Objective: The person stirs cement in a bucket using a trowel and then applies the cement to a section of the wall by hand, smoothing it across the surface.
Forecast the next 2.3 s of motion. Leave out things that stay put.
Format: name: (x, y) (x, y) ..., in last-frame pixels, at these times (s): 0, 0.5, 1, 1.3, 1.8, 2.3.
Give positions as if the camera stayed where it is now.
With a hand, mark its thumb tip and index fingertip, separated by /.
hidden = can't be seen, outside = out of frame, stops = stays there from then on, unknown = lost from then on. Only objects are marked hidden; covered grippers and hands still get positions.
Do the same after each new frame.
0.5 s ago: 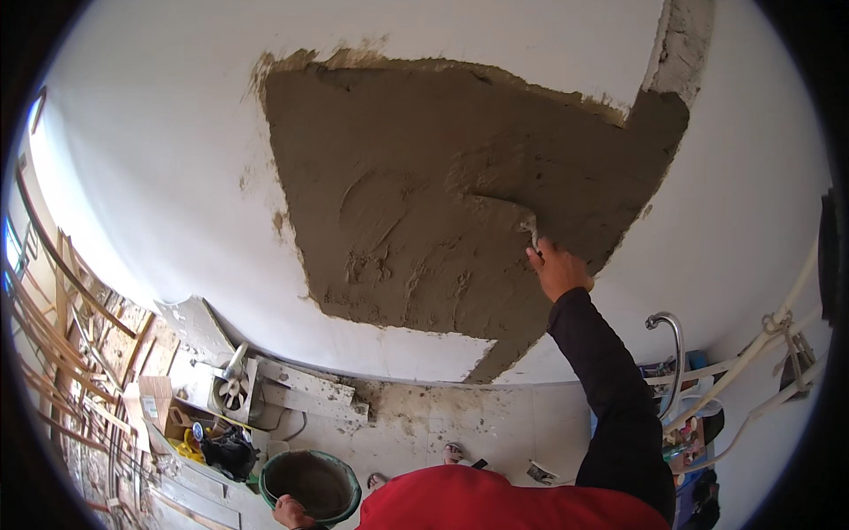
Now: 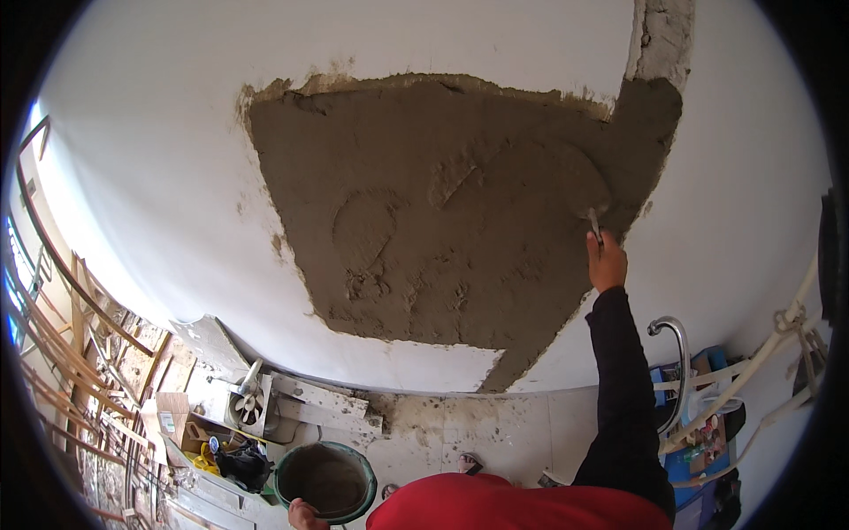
metal trowel with wooden handle: (585, 193) (503, 176) (488, 192) (544, 151) (378, 408) (390, 448)
green bucket of cement: (326, 482) (331, 485) (328, 485) (334, 482) (346, 448) (352, 435)
left hand: (320, 512)/(315, 513) (311, 502)/(316, 508) (304, 500)/(305, 498) (312, 494)/(312, 494) (325, 458)/(329, 455) (334, 450)/(338, 441)
right hand: (592, 234)/(598, 242) (526, 219)/(541, 223) (511, 232)/(519, 236) (551, 192)/(556, 197) (418, 400)/(423, 394) (412, 444)/(417, 438)

